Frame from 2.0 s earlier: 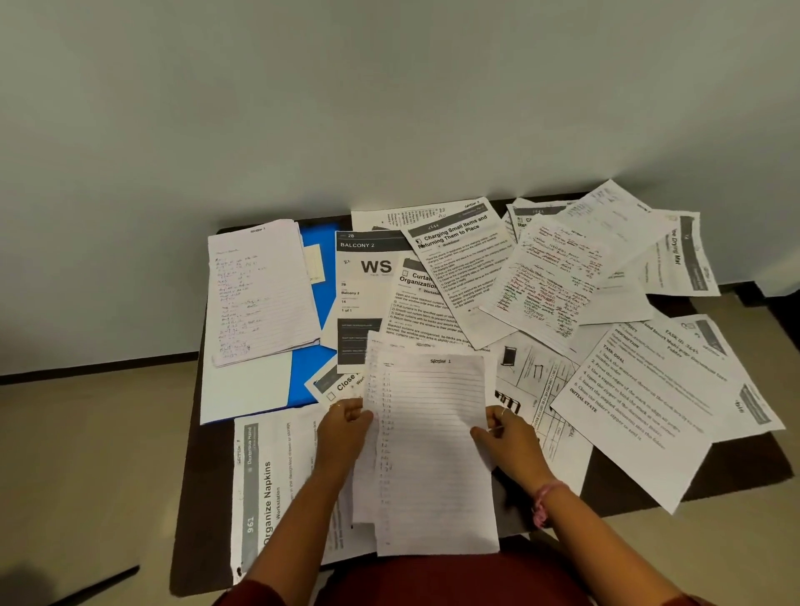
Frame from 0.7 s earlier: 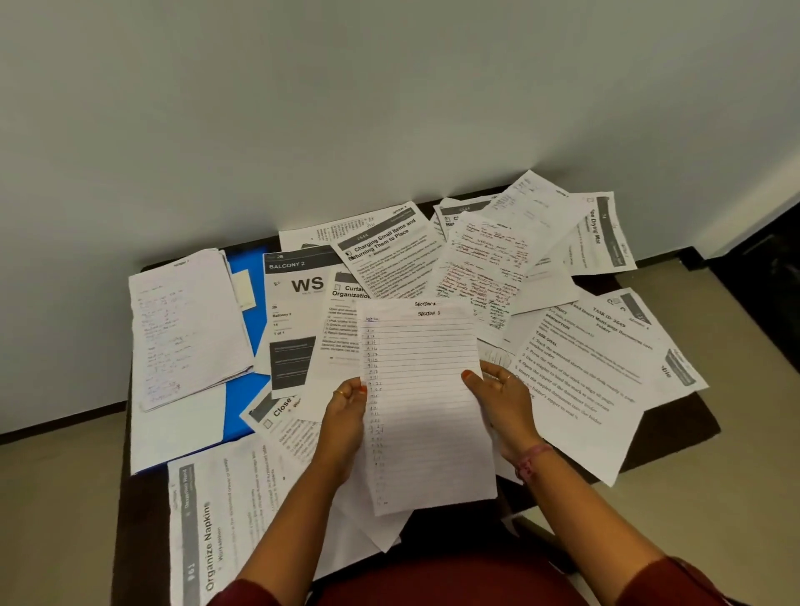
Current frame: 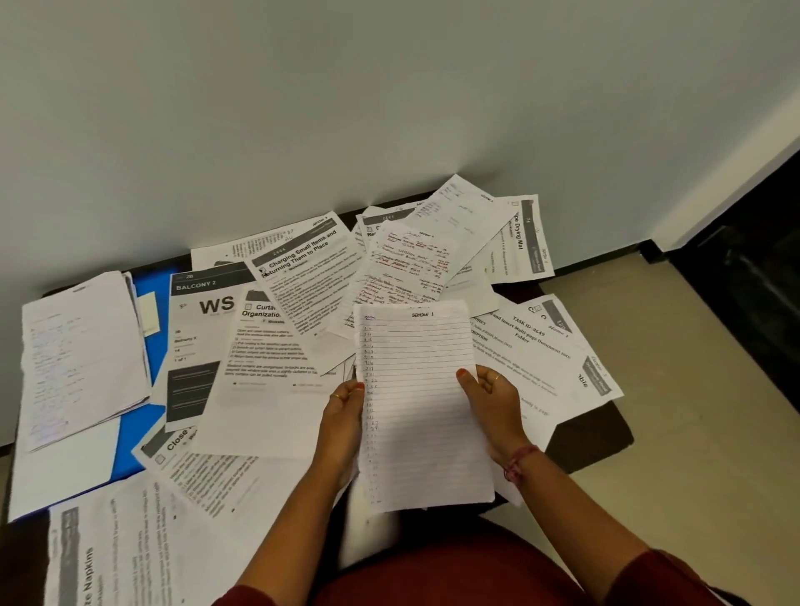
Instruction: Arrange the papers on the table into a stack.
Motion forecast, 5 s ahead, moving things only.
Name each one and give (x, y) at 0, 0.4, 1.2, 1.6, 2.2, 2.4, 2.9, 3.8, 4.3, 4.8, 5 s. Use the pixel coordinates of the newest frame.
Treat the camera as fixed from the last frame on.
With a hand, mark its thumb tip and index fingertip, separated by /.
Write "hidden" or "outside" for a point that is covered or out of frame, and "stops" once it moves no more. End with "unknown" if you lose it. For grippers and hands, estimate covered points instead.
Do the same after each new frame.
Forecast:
bundle of lined notebook sheets: (421, 405) (438, 401) (425, 375) (414, 334) (405, 325) (404, 329) (393, 334) (381, 401) (397, 406) (402, 393) (394, 372)
sheet with blue handwriting: (455, 225) (455, 225) (455, 225) (455, 225) (455, 222) (457, 219) (476, 182) (446, 369) (456, 395) hidden hidden
left hand: (363, 387)/(372, 389) (394, 396)/(396, 386) (383, 368)/(388, 361) (374, 333)/(380, 326) (369, 328)/(373, 321) (368, 331)/(371, 323) (357, 338)/(358, 325) (339, 399)/(339, 386) (349, 410)/(361, 401) (353, 394)/(366, 386) (346, 370)/(355, 367)
right hand: (460, 371)/(457, 371) (473, 367)/(468, 369) (455, 360)/(452, 355) (481, 288)/(480, 286) (491, 222)/(499, 222) (489, 213)/(494, 216) (522, 157)/(521, 159) (459, 311)/(453, 322) (449, 335)/(439, 340) (444, 323)/(421, 335) (427, 346)/(423, 341)

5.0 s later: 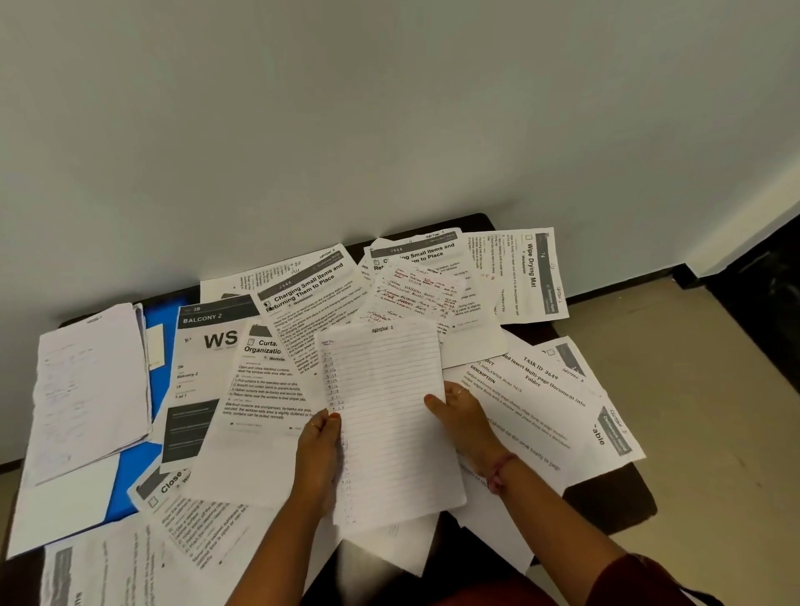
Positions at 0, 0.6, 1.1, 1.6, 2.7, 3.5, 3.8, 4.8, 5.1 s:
bundle of lined notebook sheets: (390, 422) (394, 335) (400, 339) (383, 354) (200, 420) (218, 405) (218, 398) (91, 405) (99, 405)
left hand: (340, 419)/(351, 415) (354, 310)/(358, 312) (357, 307)/(358, 306) (353, 337)/(354, 331) (150, 437)/(136, 413) (183, 458)/(162, 441) (184, 461)/(174, 445) (25, 456)/(29, 447) (30, 456)/(27, 451)
right hand: (426, 396)/(422, 390) (428, 340)/(437, 345) (428, 330)/(433, 321) (418, 346)/(416, 333) (218, 405)/(228, 378) (262, 413)/(262, 390) (267, 414)/(264, 400) (123, 411)/(120, 404) (120, 412)/(149, 388)

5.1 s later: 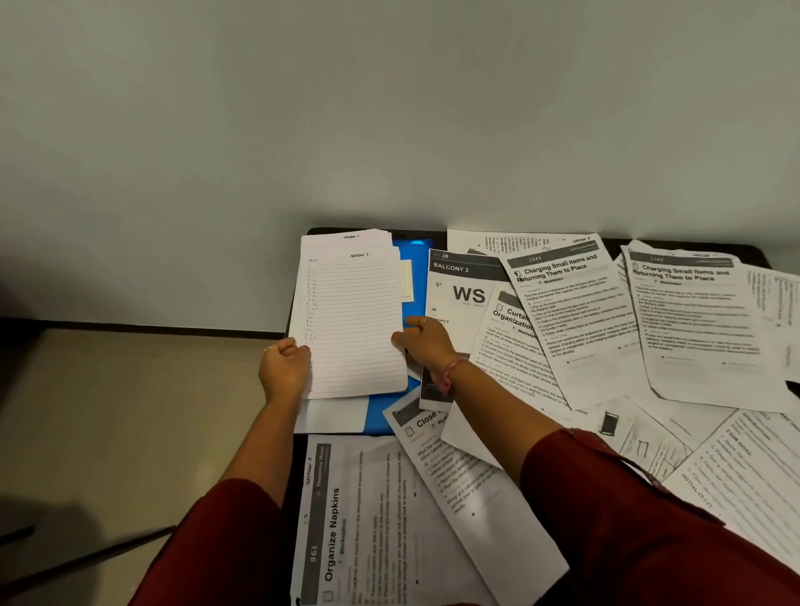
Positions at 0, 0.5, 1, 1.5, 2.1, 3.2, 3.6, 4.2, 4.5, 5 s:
Curtain Tie-back Organization sheet: (512, 369) (512, 369) (512, 369) (512, 369) (514, 384) (518, 416) (521, 422) (522, 434) stops
Close Mirror Cabinet sheet: (472, 477) (472, 477) (472, 477) (472, 477) (472, 477) (455, 480) (456, 484) (441, 497) (434, 504) (449, 509)
left hand: (303, 349)/(294, 343) (292, 396)/(281, 387) (286, 507)/(279, 484) (289, 501)/(287, 475) (419, 480)/(384, 447) (415, 462)/(401, 449) (431, 462)/(421, 452) (378, 465)/(376, 458) (367, 477)/(364, 469) (373, 481)/(370, 477)
right hand: (392, 338)/(405, 322) (454, 367)/(455, 350) (480, 509)/(477, 459) (480, 513)/(477, 463) (477, 507)/(470, 462) (553, 566)/(521, 544) (550, 542)/(531, 528) (574, 550)/(548, 547) (584, 561)/(568, 561) (552, 548)/(544, 511)

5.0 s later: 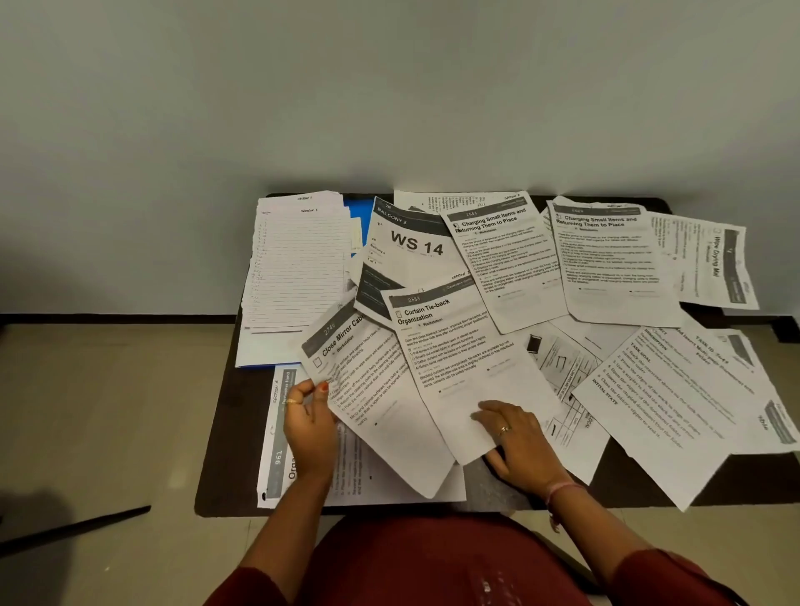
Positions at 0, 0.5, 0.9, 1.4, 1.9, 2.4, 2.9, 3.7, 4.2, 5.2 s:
Curtain Tie-back Organization sheet: (466, 365) (448, 364) (443, 364) (446, 356) (468, 320) (474, 324) (474, 324) (474, 324) (474, 324) (394, 237)
Close Mirror Cabinet sheet: (381, 394) (345, 386) (343, 389) (341, 379) stops
WS 14 Balcony 2 sheet: (408, 267) (408, 267) (408, 267) (408, 267) (407, 266) (356, 216) (351, 205) (453, 326) (516, 368) (457, 367)
left hand: (320, 386)/(319, 384) (286, 393)/(281, 393) (290, 398)/(261, 396) (331, 341)/(318, 324) (363, 304)/(353, 302) (288, 245)/(286, 240) (280, 275)/(273, 267) (370, 383)/(368, 366) (395, 389)/(393, 377) (411, 354)/(409, 341)
right hand: (480, 441)/(475, 413) (488, 449)/(456, 410) (485, 449)/(460, 407) (480, 451)/(471, 400) (476, 442)/(475, 389) (471, 464)/(471, 393) (475, 418)/(470, 392) (524, 310)/(528, 306) (571, 345)/(560, 338) (473, 305)/(480, 300)

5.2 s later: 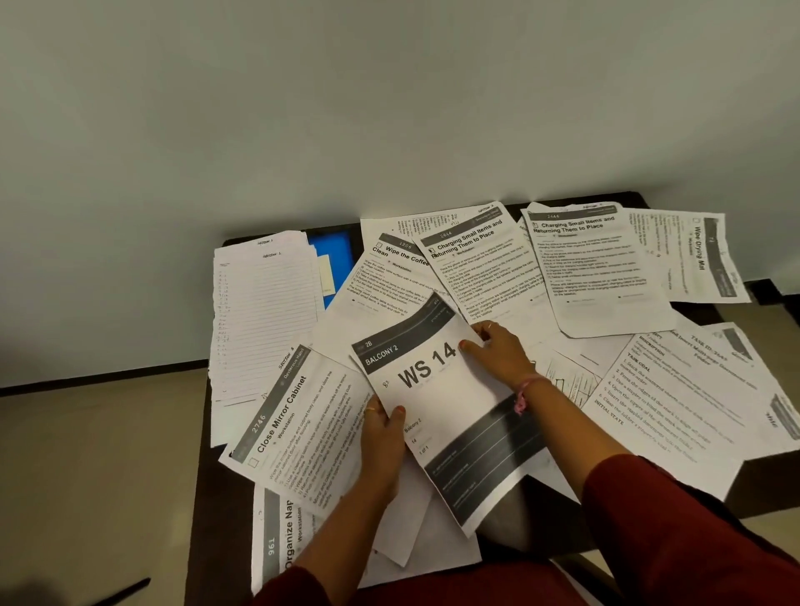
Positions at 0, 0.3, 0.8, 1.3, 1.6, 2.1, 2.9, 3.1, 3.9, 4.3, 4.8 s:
Curtain Tie-back Organization sheet: (356, 352) (353, 338) (348, 312) (394, 339) hidden hidden hidden hidden hidden hidden hidden
WS 14 Balcony 2 sheet: (452, 406) (432, 399) (416, 405) (429, 420) (452, 424) (496, 422) (576, 331) (577, 331) (521, 381) (511, 396) (495, 382)
Charging Small Items sheet: (489, 269) (489, 269) (489, 269) (489, 269) (489, 269) (489, 269) (514, 269) (511, 263) (447, 351) hidden hidden
left hand: (401, 407)/(398, 392) (377, 398)/(374, 383) (359, 404)/(349, 383) (363, 411)/(355, 387) (388, 409)/(384, 391) (430, 396)/(421, 380) (486, 313)/(489, 329) (483, 311)/(487, 320) (449, 417)/(454, 411) (448, 420)/(453, 423) (442, 425)/(434, 411)
right hand: (461, 342)/(466, 333) (448, 334)/(455, 313) (451, 349)/(451, 337) (469, 364)/(469, 354) (494, 370)/(491, 365) (540, 372)/(532, 364) (623, 308)/(614, 308) (622, 304)/(612, 305) (547, 343)/(539, 350) (538, 357)/(546, 358) (532, 353)/(543, 339)

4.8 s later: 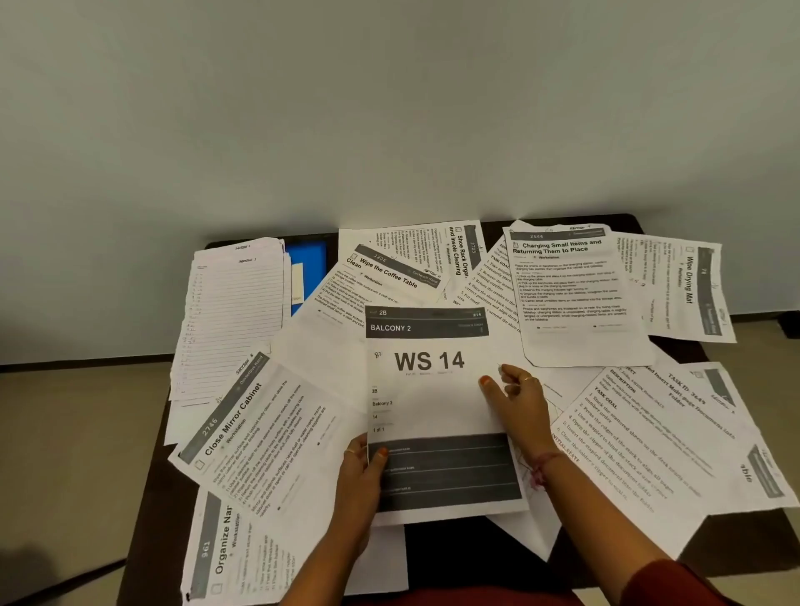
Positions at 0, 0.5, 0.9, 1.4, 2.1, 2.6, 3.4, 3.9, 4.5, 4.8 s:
WS 14 Balcony 2 sheet: (438, 407) (435, 366) (449, 378) (452, 366) (427, 441) (391, 445) (372, 446) (360, 432) (381, 423) (392, 423)
Wipe the Coffee Table sheet: (349, 320) (349, 320) (360, 326) (359, 296) (334, 424) (310, 414) hidden hidden hidden hidden
left hand: (383, 447)/(379, 431) (339, 345)/(336, 340) (323, 306)/(303, 299) (306, 298)/(317, 299) (320, 464)/(333, 444) (321, 464)/(330, 453) (318, 470)/(320, 452) (301, 461)/(303, 444) (218, 487)/(195, 491) (228, 477)/(228, 472)
right hand: (485, 379)/(502, 365) (475, 364)/(478, 358) (487, 378)/(490, 371) (488, 373)/(487, 368) (465, 429)/(471, 415) (430, 428)/(432, 418) (403, 422)/(420, 400) (402, 411)/(408, 391) (421, 415)/(424, 401) (433, 418)/(437, 404)

